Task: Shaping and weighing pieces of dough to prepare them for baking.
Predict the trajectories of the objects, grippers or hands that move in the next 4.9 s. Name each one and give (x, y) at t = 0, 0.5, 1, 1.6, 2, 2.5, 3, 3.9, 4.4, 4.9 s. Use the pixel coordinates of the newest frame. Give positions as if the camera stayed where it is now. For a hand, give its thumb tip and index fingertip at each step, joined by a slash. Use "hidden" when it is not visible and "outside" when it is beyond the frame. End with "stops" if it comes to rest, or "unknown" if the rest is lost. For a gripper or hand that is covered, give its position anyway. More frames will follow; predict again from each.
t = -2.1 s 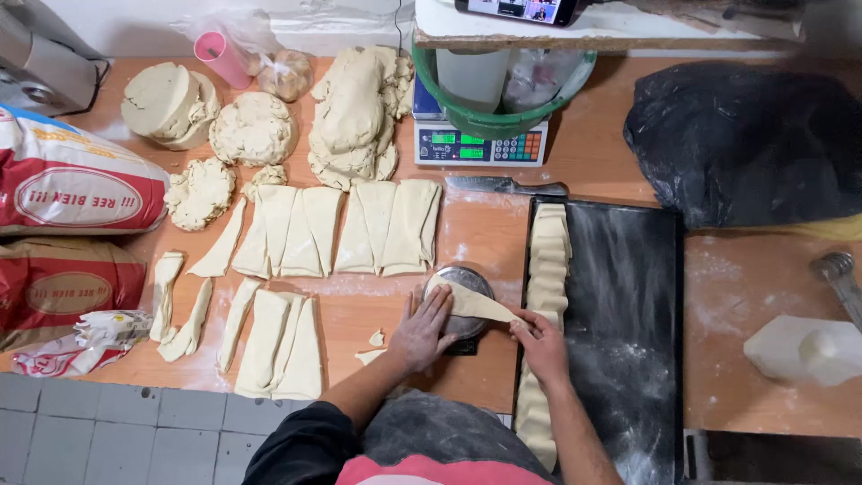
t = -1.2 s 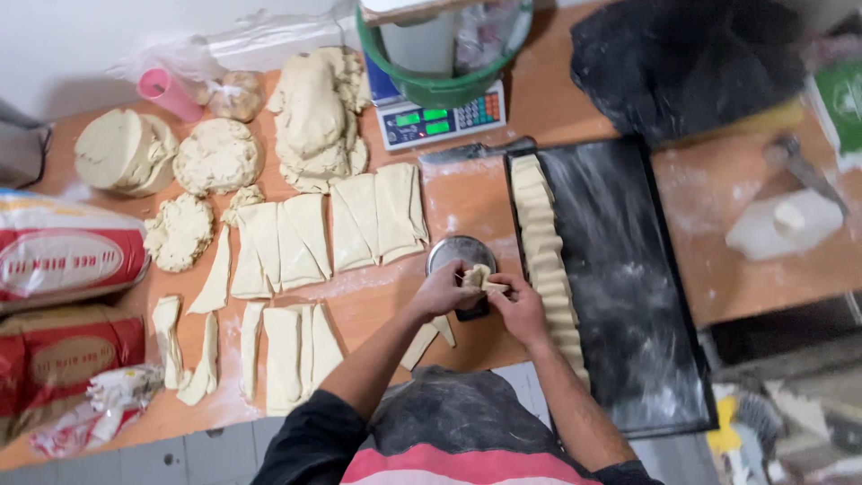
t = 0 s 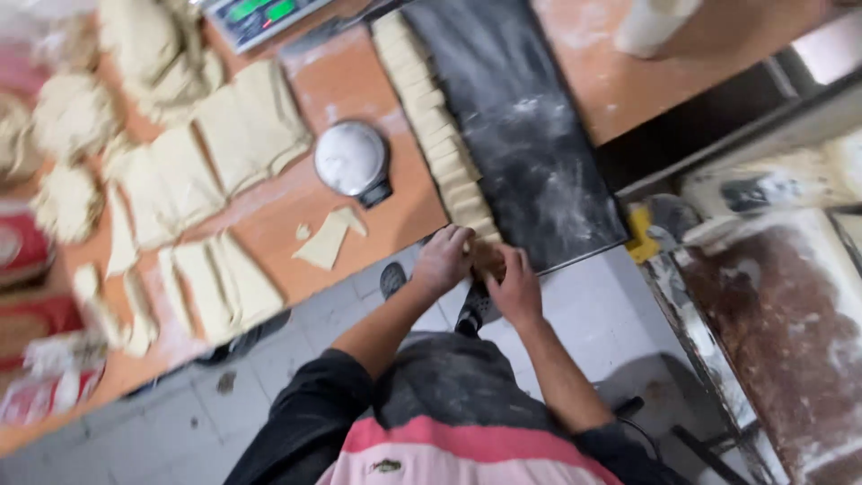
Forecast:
dough triangle: (329, 238) (319, 234) (317, 244) (329, 200) (334, 160) (309, 164) (305, 158) stops
tiny dough scrap: (302, 232) (302, 232) (302, 232) (302, 232) (302, 232) (274, 231) (324, 228) hidden hidden hidden
left hand: (472, 248)/(471, 235) (290, 262)/(266, 255) (261, 263)/(267, 254) (240, 159)/(253, 169) (278, 164)/(259, 146) (253, 233)/(248, 221) (257, 243)/(243, 221) (156, 295)/(150, 285) (227, 267)/(224, 258) (288, 196)/(270, 159)
right hand: (486, 277)/(498, 250) (405, 273)/(414, 257) (268, 277)/(269, 234) (308, 191)/(328, 195) (332, 136)/(354, 135) (308, 147)/(323, 133) (298, 227)/(303, 228) (259, 312)/(260, 300) (319, 253)/(326, 245) (302, 157)/(307, 146)

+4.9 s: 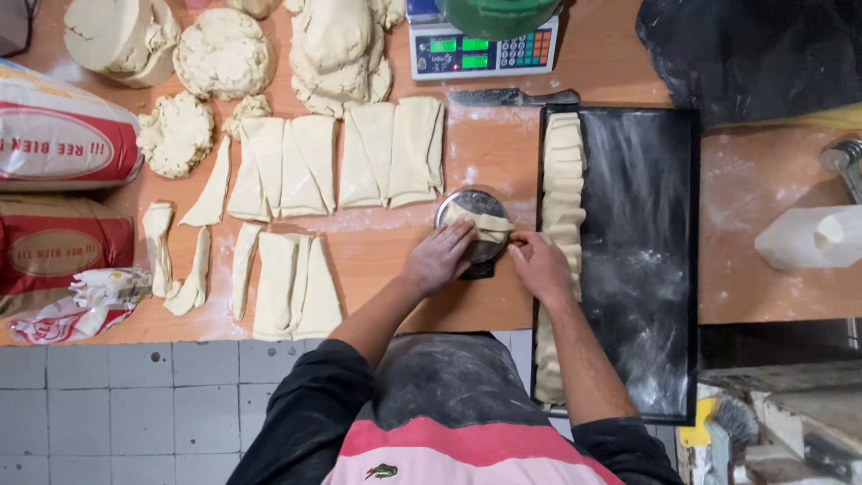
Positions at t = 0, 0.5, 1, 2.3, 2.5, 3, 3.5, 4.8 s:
dough triangle: (478, 224) (484, 237) (492, 252) (610, 168) (618, 169) (626, 151) (623, 135) (600, 146)
left hand: (467, 265)/(473, 229) (464, 256)/(468, 225) (457, 247)/(468, 225) (618, 146)/(632, 128) (629, 144)/(642, 127) (533, 197)/(540, 183) (360, 299)/(359, 284) (261, 342)/(262, 329)
right hand: (512, 248)/(516, 237) (507, 245)/(516, 225) (520, 271)/(529, 267) (627, 174)/(641, 165) (629, 173)/(639, 164) (628, 172)/(646, 147) (610, 172)/(627, 147) (313, 320)/(315, 309)

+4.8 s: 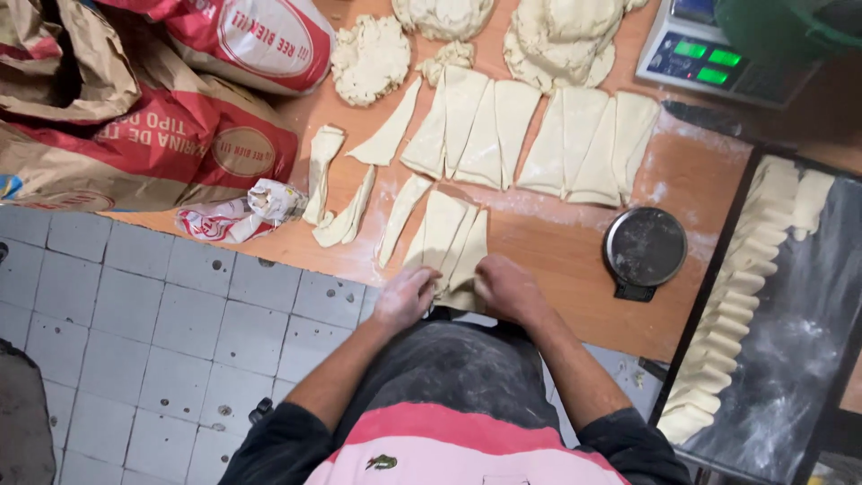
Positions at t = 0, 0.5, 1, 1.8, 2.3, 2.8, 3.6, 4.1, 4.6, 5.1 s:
dough triangle: (466, 263) (550, 259) (643, 267) (644, 247) (639, 237) stops
dough offcut strip: (346, 217) (346, 217) (346, 217) (346, 217) (322, 195) (388, 188) (569, 317) (571, 304) (558, 301) (539, 295)
thin curved dough strip: hidden hidden hidden hidden hidden (417, 145) (507, 196) (497, 192) stops
left hand: (433, 288)/(438, 276) (560, 284)/(543, 259) (652, 219)/(632, 228) (586, 242)/(571, 233) (365, 176)/(349, 169) (364, 174)/(378, 177) (539, 252)/(542, 222) (591, 312)/(574, 313) (577, 321)/(570, 314) (542, 302)/(541, 283)
right hand: (477, 282)/(480, 272) (553, 275)/(570, 240) (681, 296)/(665, 305) (689, 265)/(690, 262) (614, 277)/(622, 272) (540, 283)/(545, 270) (590, 315)/(580, 312) (613, 313)/(604, 309) (655, 274)/(666, 254) (567, 336)/(560, 322)

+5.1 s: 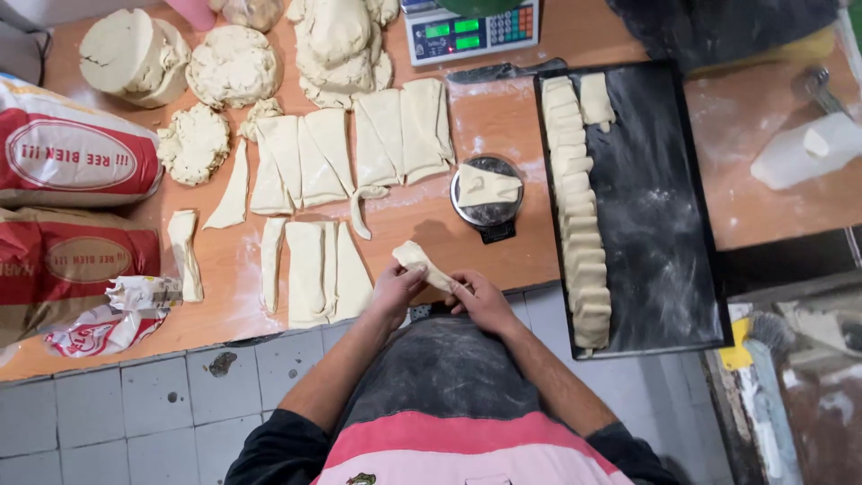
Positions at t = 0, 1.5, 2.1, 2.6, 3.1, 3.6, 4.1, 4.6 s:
dough triangle: (486, 186) (486, 186) (486, 186) (486, 186) (486, 186) (486, 186) (468, 166) (479, 181)
dough offcut strip: (424, 267) (453, 268) (432, 268) (433, 271) (442, 269) (368, 235) stops
left hand: (422, 269)/(417, 256) (458, 269)/(451, 276) (440, 274)/(435, 266) (442, 271)/(427, 277) (443, 268)/(431, 272) (422, 209)/(422, 183) (466, 202)/(466, 168) (478, 201)/(476, 166)
right hand: (453, 285)/(447, 279) (465, 256)/(465, 251) (487, 197)/(484, 179) (443, 278)/(438, 265) (451, 270)/(445, 252) (485, 200)/(485, 179) (481, 189)/(472, 171) (504, 182)/(507, 169)

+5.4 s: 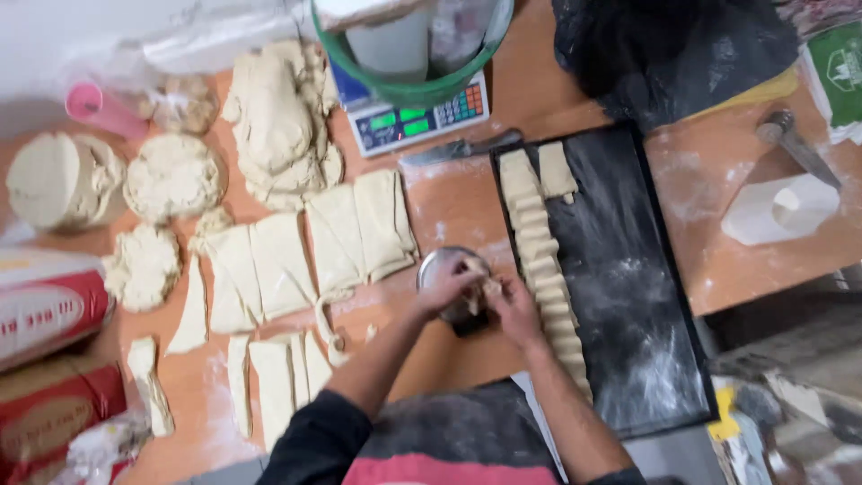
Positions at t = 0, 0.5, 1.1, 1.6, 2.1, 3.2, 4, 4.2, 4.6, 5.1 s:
dough triangle: (480, 278) (556, 210) (544, 183) (553, 188) stops
dough triangle: hidden hidden hidden hidden (319, 410) (379, 406) (440, 290) (443, 286) (439, 298) (439, 298)
dough offcut strip: (339, 353) (339, 353) (339, 353) (339, 353) (339, 353) (339, 353) (339, 353) (349, 356) (367, 361) (410, 407)
left hand: (476, 276)/(474, 265) (549, 181)/(545, 167) (511, 191)/(506, 178) (380, 391)/(378, 385) outside (373, 373)/(361, 368) (408, 308)/(395, 302) (367, 345)/(356, 338) (358, 373)/(358, 368) (402, 427)/(405, 415)
right hand: (492, 290)/(495, 278) (573, 211)/(584, 198) (548, 190)/(556, 170) (399, 326)/(393, 315) (339, 464)/(324, 441) (376, 406)/(373, 399) (469, 306)/(467, 312) (461, 291)/(471, 271) (460, 361)/(463, 346) (414, 433)/(414, 417)

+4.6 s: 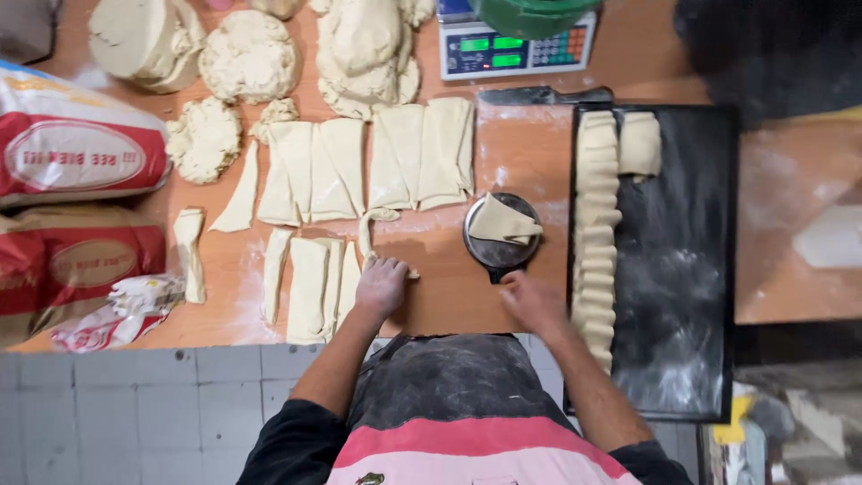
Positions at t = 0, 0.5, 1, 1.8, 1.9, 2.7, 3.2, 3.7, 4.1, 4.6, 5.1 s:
dough triangle: (502, 224) (502, 224) (502, 224) (502, 224) (502, 224) (502, 224) (503, 237) (524, 243) (551, 236) (656, 185) (670, 173)
dough offcut strip: (408, 273) (439, 323) (454, 319) (439, 315) (426, 311) (388, 276) (388, 276) (388, 276) (388, 276) hidden hidden
left hand: (401, 279)/(402, 274) (434, 333)/(437, 325) (447, 328)/(443, 327) (458, 315)/(449, 315) (444, 309)/(437, 307) (455, 260)/(464, 243) (479, 273)/(489, 236) (496, 239)/(505, 214) (549, 234)/(530, 233) (648, 169)/(646, 157) (658, 143)/(655, 119)
right hand: (501, 293)/(506, 281) (446, 339)/(449, 326) (455, 339)/(455, 327) (509, 244)/(499, 234) (520, 238)/(512, 229) (534, 292)/(538, 278) (534, 256)/(539, 241) (544, 248)/(553, 243) (568, 250)/(570, 244) (668, 198)/(677, 190) (666, 190)/(686, 175)

